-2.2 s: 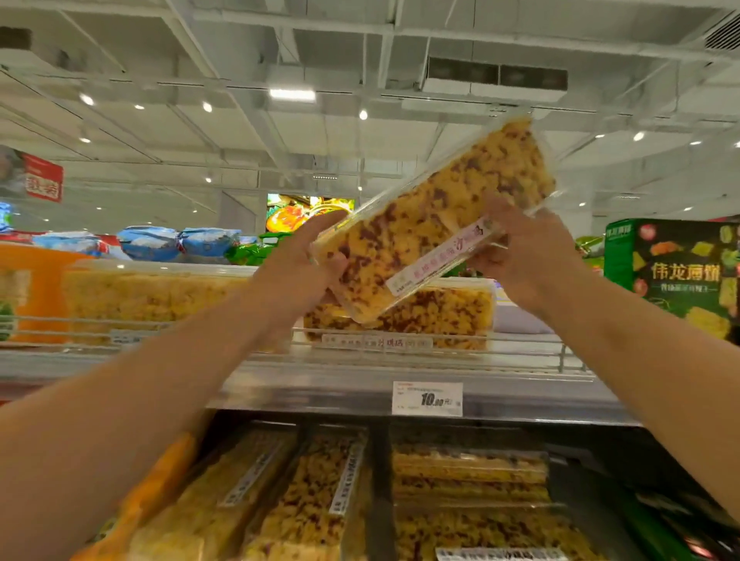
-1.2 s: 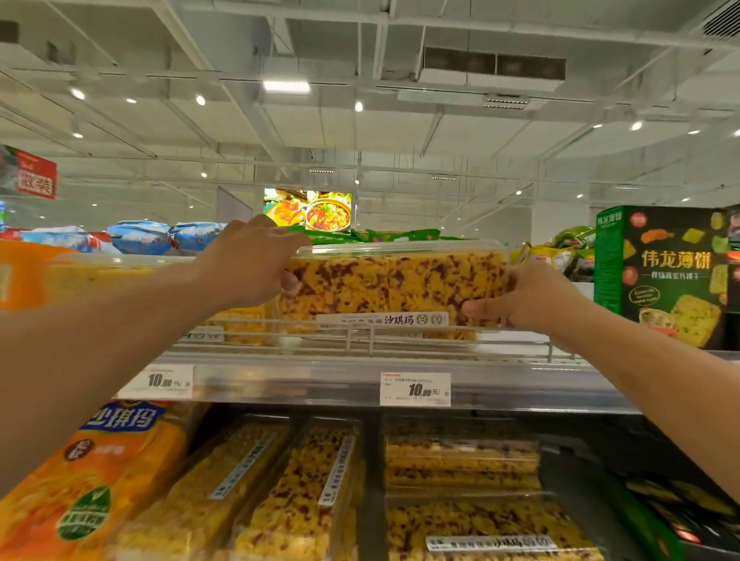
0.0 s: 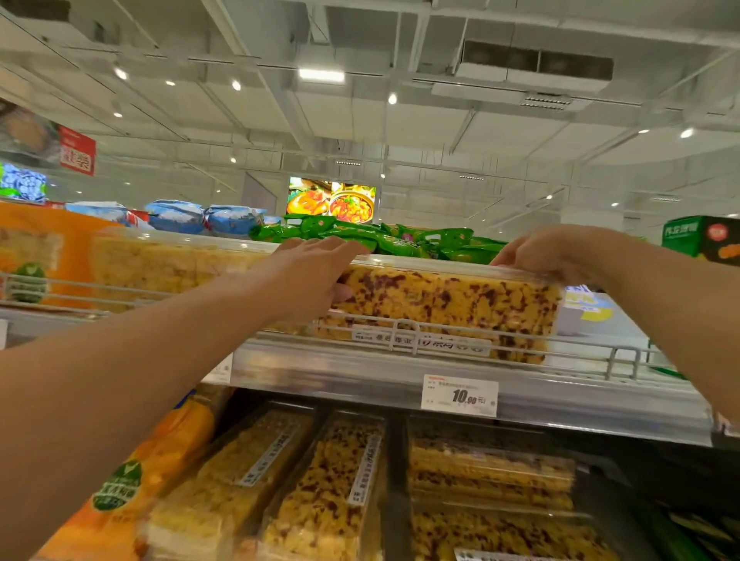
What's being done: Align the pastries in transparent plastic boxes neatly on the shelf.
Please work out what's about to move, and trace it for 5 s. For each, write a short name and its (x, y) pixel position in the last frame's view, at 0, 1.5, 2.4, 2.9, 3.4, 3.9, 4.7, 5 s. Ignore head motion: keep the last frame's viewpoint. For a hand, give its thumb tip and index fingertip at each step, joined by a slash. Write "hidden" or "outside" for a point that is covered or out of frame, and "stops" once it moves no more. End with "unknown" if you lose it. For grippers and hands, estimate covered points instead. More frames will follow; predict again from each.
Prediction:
clear box of cranberry pastry: (330, 486) (330, 486) (329, 498) (309, 529) (466, 542) (521, 503) (528, 511) (531, 518)
left hand: (353, 285)/(371, 240) (358, 513)/(342, 458) outside/(306, 498) outside/(265, 552) outside/(353, 512) (428, 486)/(433, 445) (450, 551)/(419, 445) (449, 555)/(420, 448)
right hand: (529, 270)/(493, 278) (466, 392)/(462, 348) (335, 508)/(333, 536) outside (562, 532)/(598, 499) (611, 534)/(611, 519) outside/(614, 526) outside/(622, 534)

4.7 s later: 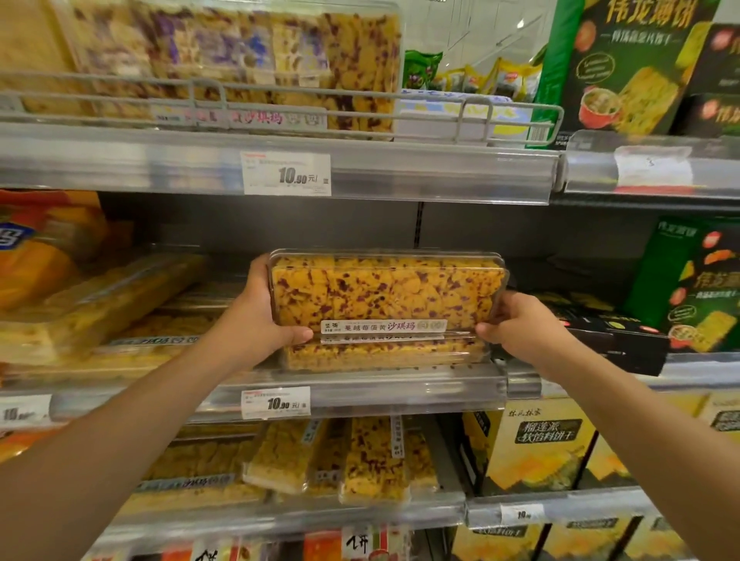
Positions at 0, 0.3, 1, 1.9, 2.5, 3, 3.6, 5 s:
clear box of cranberry pastry: (387, 295) (387, 298) (387, 297) (325, 302) stops
clear box of yellow almond pastry: (104, 303) (104, 303) (104, 303) (104, 303) (94, 285) (152, 290) (154, 292) (118, 298)
left hand: (313, 334)/(282, 251) (312, 337)/(284, 254) (313, 338)/(282, 254) (43, 379)/(66, 385) outside/(5, 304) outside (21, 320)/(0, 249) (14, 460)/(18, 455)
right hand: (472, 326)/(472, 302) (471, 329)/(473, 305) (470, 330)/(471, 305) (86, 372)/(96, 307) (7, 382)/outside (190, 267)/(202, 207) (189, 286)/(198, 243) (113, 464)/(115, 431)

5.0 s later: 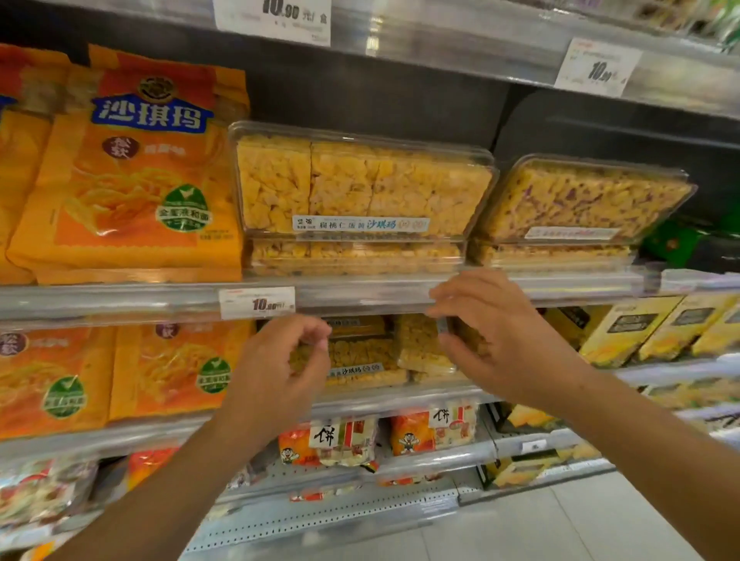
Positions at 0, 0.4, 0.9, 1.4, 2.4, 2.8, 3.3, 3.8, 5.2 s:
clear box of yellow almond pastry: (422, 344) (422, 344) (423, 349) (380, 364) (332, 350) (334, 349) (334, 350) (335, 352) (369, 347)
clear box of cranberry pastry: (502, 348) (502, 348) (502, 348) (502, 348) (502, 348) (502, 348) (502, 348) (502, 348) (486, 353)
left hand: (328, 338)/(334, 334) (351, 441)/(356, 442) (395, 401)/(387, 391) (344, 394)/(321, 394) (262, 366)/(257, 345) (262, 366)/(254, 346) (266, 379)/(250, 342) (256, 393)/(232, 347) (480, 375)/(473, 385)
right hand: (441, 336)/(424, 312) (456, 356)/(460, 355) (437, 354)/(440, 363) (369, 409)/(370, 405) (401, 352)/(405, 338) (403, 353)/(404, 344) (403, 372)/(408, 350) (403, 375)/(407, 355) (502, 380)/(497, 394)

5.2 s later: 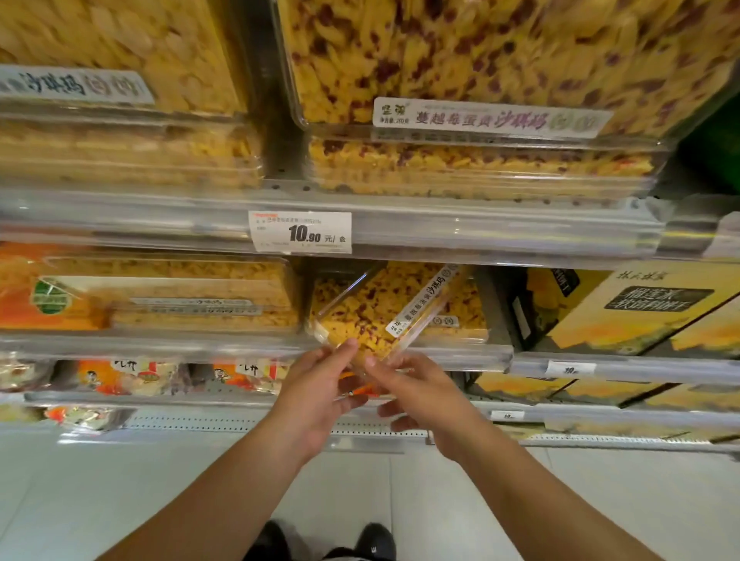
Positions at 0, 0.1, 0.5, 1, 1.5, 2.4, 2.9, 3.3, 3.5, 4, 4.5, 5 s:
clear box of cranberry pastry: (387, 310) (386, 310) (393, 306) (404, 306) (430, 293) (404, 285) (400, 291) (400, 295) (401, 294) (401, 295) (379, 299) (379, 299)
left hand: (357, 340)/(360, 350) (351, 337)/(350, 341) (329, 325)/(325, 332) (329, 337)/(323, 321) (348, 314)/(331, 269) (379, 370)/(389, 310) (375, 371)/(383, 320) (367, 374)/(372, 318) (367, 374)/(372, 317) (367, 377)/(372, 319) (518, 357)/(533, 333) (690, 269)/outside
right hand: (367, 356)/(380, 368) (414, 333)/(425, 340) (472, 262)/(477, 266) (494, 305)/(495, 293) (506, 315)/(525, 288) (477, 308)/(497, 278) (476, 313)/(489, 284) (474, 317)/(487, 290) (475, 320)/(483, 289) (475, 325)/(484, 294) (592, 389)/(611, 335) outside

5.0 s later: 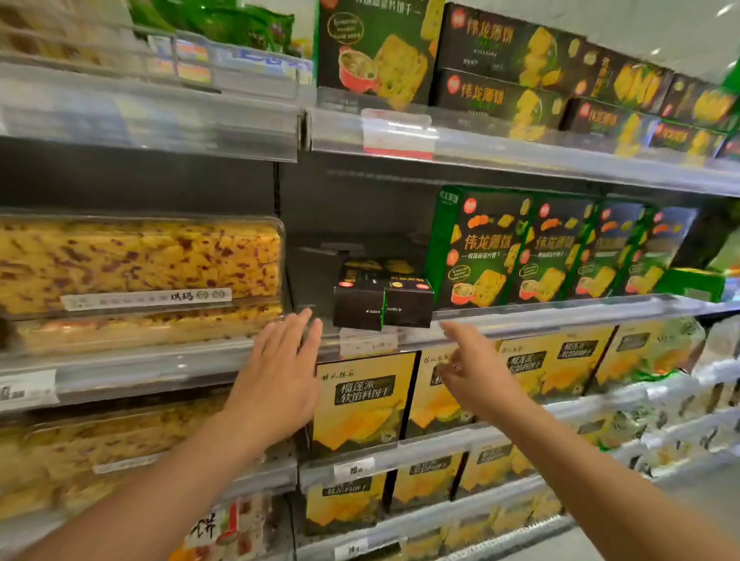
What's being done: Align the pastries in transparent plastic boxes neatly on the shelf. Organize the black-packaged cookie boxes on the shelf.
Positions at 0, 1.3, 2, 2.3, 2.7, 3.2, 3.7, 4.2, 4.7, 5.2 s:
small black cookie box: (407, 295) (441, 264) (553, 102) outside outside outside stops
small black cookie box: (360, 294) (356, 291) (353, 288) (353, 288) (353, 288) (353, 288) (353, 288) (360, 293) (418, 226) (527, 92)
left hand: (318, 365)/(317, 307) (398, 306)/(383, 242) (536, 143)/(505, 103) (385, 86)/(370, 84) (379, 85)/(353, 111) (381, 82)/(352, 111) (371, 93)/(351, 109) (365, 99)/(351, 112) (404, 59)/(403, 93) (523, 3)/(494, 1)
right hand: (436, 364)/(437, 317) (447, 299)/(448, 236) (550, 158)/(588, 25) outside outside outside (409, 268)/(380, 242) (366, 321)/(360, 263) (431, 157)/(436, 122) (518, 106)/(539, 27)

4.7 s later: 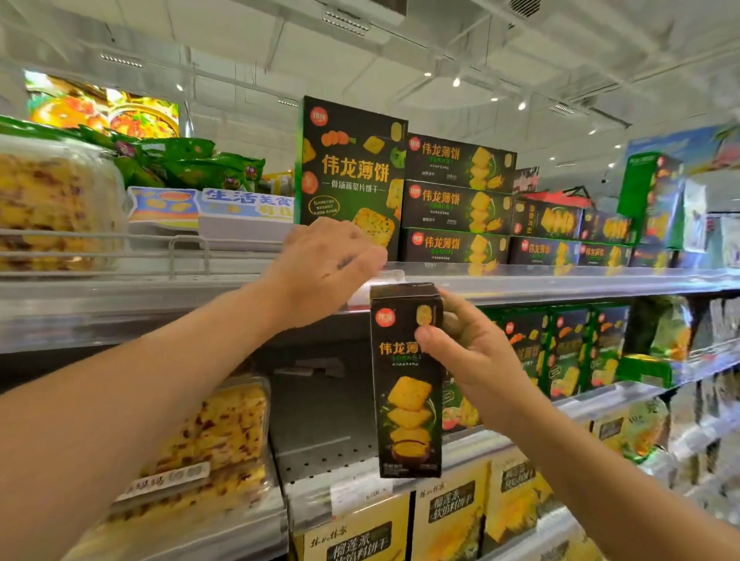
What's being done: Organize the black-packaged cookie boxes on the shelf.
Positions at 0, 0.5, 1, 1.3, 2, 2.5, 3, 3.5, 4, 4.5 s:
small black cookie box: (407, 379) (487, 259) (514, 97) (468, 119) stops
large green and black cracker box: (353, 179) (353, 179) (353, 179) (353, 179) (353, 179) (358, 189) (383, 177) (429, 350) (379, 391) (379, 388)
left hand: (384, 252)/(381, 263) (474, 210)/(449, 199) (400, 243)/(377, 265) (385, 248)/(370, 271) (391, 249)/(378, 269) (327, 243)/(313, 244) (290, 268)/(282, 264) (363, 253)/(354, 250) (370, 268)/(356, 265) (366, 267)/(352, 264)
right hand: (417, 332)/(414, 291) (484, 283)/(487, 214) (507, 117)/(495, 70) (456, 129)/(461, 111) (450, 94)/(439, 53) (347, 138)/(339, 85) (380, 154)/(372, 67) (460, 354)/(447, 265) (389, 377)/(372, 325) (371, 354)/(346, 300)

